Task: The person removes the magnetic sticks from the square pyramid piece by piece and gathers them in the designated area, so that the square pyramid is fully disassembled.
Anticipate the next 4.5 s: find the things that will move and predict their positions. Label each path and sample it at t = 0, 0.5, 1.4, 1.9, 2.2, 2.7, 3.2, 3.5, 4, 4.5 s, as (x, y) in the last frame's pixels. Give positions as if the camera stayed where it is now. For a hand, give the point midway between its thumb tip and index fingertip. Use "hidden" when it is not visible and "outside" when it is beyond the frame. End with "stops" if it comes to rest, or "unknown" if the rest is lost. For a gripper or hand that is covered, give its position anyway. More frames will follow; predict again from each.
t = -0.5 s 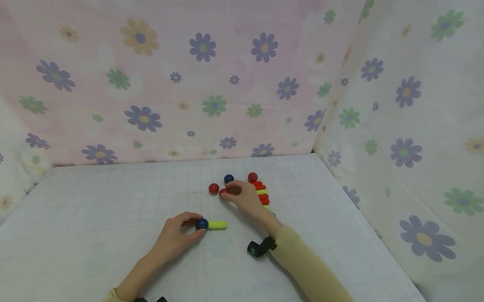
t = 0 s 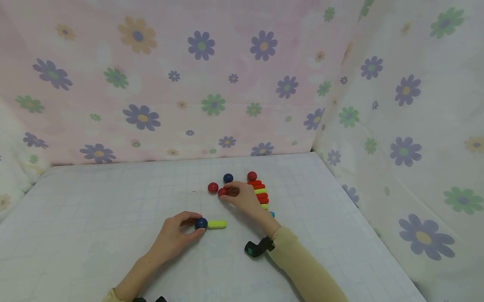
right hand: (226, 193) (227, 192) (226, 193) (226, 192) (229, 187) (220, 209) (215, 223) (214, 226) stops

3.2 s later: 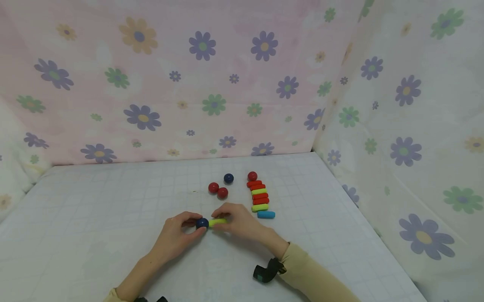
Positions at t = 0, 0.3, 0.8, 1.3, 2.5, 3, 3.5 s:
yellow magnetic stick: (218, 222) (219, 222) (220, 223) (220, 223) (242, 217) stops
right hand: (216, 223) (215, 226) (214, 228) (213, 228) (236, 218) stops

